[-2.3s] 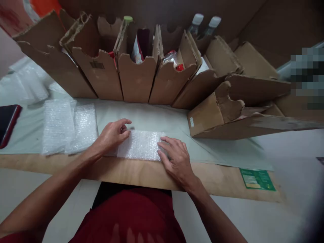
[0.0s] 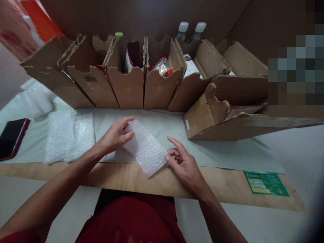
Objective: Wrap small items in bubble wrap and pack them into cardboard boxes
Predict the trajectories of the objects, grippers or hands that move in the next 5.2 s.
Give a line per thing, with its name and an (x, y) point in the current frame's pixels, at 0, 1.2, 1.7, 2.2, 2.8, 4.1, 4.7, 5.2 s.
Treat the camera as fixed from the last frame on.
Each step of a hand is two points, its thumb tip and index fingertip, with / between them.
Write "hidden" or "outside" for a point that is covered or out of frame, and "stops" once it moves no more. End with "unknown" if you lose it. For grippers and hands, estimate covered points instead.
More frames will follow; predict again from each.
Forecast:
bubble wrap sheet: (145, 148) (143, 142) (146, 148) (141, 155) (161, 169) hidden (219, 127) (208, 131)
cardboard box with red snack packets: (233, 113) (233, 113) (233, 113) (233, 113) (233, 113) (248, 119) (255, 117) (255, 120)
left hand: (134, 133)/(135, 120) (134, 152)/(140, 146) (136, 148)/(139, 141) (139, 166)/(139, 155) (156, 171)/(151, 158) (229, 133)/(247, 134) (233, 132)/(246, 133) (211, 144)/(200, 114)
right hand: (166, 155)/(165, 137) (151, 159)/(145, 155) (151, 161)/(148, 152) (153, 161)/(148, 157) (171, 175)/(169, 170) (224, 121)/(221, 126) (230, 125)/(217, 127) (308, 142)/(317, 131)

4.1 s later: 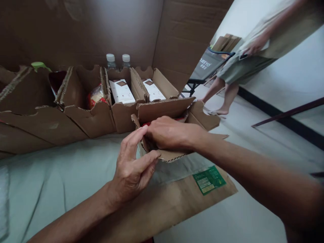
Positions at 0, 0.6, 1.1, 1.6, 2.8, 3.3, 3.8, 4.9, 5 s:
bubble wrap sheet: hidden (154, 143) (146, 150) (138, 158) (87, 196) (125, 204) hidden hidden hidden
cardboard box with red snack packets: (172, 132) (174, 130) (172, 134) (163, 149) (108, 169) (133, 181) (192, 138) (187, 98) (187, 97)
left hand: (151, 155)/(161, 154) (154, 154)/(161, 153) (148, 165)/(133, 137) (137, 187)/(130, 158) (91, 241)/(58, 202) (97, 216)/(99, 192) (173, 173)/(166, 144) (155, 178)/(162, 172) (155, 178)/(162, 172)
right hand: (156, 137)/(155, 143) (161, 140)/(153, 143) (209, 142)/(213, 130) (178, 166)/(182, 153) (145, 169)/(141, 156) unknown

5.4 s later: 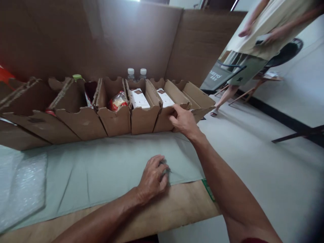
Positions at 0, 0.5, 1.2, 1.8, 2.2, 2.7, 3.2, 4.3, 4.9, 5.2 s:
cardboard box with white carton: (170, 107) (214, 174) (139, 138) (151, 128) (148, 124) stops
bubble wrap sheet: outside outside outside outside outside outside outside (101, 202) stops
left hand: (163, 175)/(169, 168) (149, 175)/(147, 152) (112, 163)/(104, 144) (111, 163)/(107, 139) (74, 222)/(77, 197) outside outside (63, 197)/(51, 172) (92, 209)/(91, 179) (89, 227)/(94, 195)
right hand: (172, 117)/(169, 110) (253, 219)/(254, 201) (160, 159)/(162, 147) (156, 155)/(159, 151) (98, 187)/(94, 187) outside outside (133, 239)/(122, 222) (112, 202)/(113, 178) (121, 215)/(118, 193)

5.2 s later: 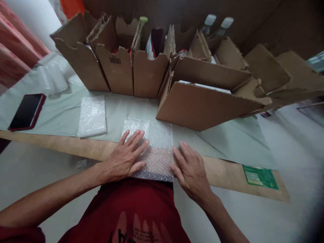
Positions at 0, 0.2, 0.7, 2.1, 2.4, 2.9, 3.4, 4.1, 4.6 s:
bubble wrap sheet: (148, 149) (146, 148) (147, 150) (152, 143) (151, 144) (150, 146) (148, 148) (142, 138) (141, 135)
left hand: (145, 161)/(148, 142) (141, 174)/(146, 152) (120, 167)/(133, 158) (152, 154)/(157, 140) (151, 152)/(156, 137) (132, 138)/(132, 134) (127, 137)/(135, 122) (124, 163)/(137, 150) (131, 151)/(134, 148)
right hand: (169, 163)/(168, 147) (158, 178)/(156, 159) (173, 173)/(161, 166) (162, 148)/(166, 129) (162, 149)/(159, 136) (167, 139)/(167, 140) (168, 147)/(164, 144) (150, 152)/(145, 147) (159, 153)/(159, 135)

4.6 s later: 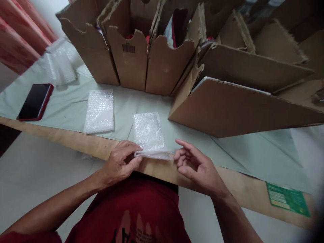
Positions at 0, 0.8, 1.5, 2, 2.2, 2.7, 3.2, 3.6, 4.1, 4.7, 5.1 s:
cardboard box with white carton: (240, 97) (240, 97) (240, 97) (240, 97) (240, 97) (240, 97) (240, 97) (240, 97) (240, 97) (253, 99) (253, 97)
bubble wrap sheet: (150, 137) (149, 135) (150, 145) (149, 140) (150, 140) (149, 153) (167, 161) (177, 178) (279, 174) (230, 65) (209, 82)
left hand: (138, 155)/(142, 152) (140, 142)/(141, 138) (139, 153)/(145, 146) (140, 137)/(142, 132) (140, 136)/(141, 130) (144, 159)/(142, 142) (157, 173)/(156, 145) (167, 187)/(174, 182) (200, 134)/(219, 96) (208, 98)/(219, 93) (208, 97)/(219, 93)
right hand: (171, 162)/(171, 139) (160, 147)/(161, 137) (156, 152)/(148, 148) (155, 141)/(154, 130) (153, 140)/(154, 125) (157, 155)/(159, 151) (167, 164)/(168, 158) (186, 187)/(183, 151) (277, 170)/(273, 163) (245, 60)/(220, 74) (218, 79)/(196, 88)

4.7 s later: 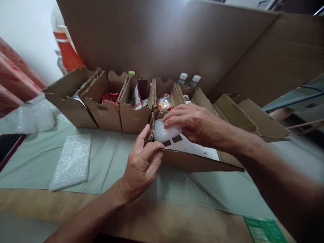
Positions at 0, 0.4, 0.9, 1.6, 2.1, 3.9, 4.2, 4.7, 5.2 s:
cardboard box with white carton: (192, 145) (190, 146) (190, 146) (192, 143) (189, 146) (221, 203) (221, 180) (231, 165) (238, 148)
bubble wrap sheet: (165, 130) (160, 135) (159, 136) (161, 135) (157, 133) (197, 207) (198, 185) (218, 178) hidden
left hand: (158, 151)/(164, 148) (158, 150)/(164, 148) (158, 149)/(164, 146) (151, 155)/(147, 135) (165, 163)/(155, 139) outside/(188, 242) outside/(197, 217) outside/(231, 225) (237, 229)/(239, 195)
right hand: (176, 124)/(164, 132) (167, 131)/(155, 136) (163, 132)/(158, 134) (211, 137)/(198, 130) (195, 166)/(197, 155) unknown

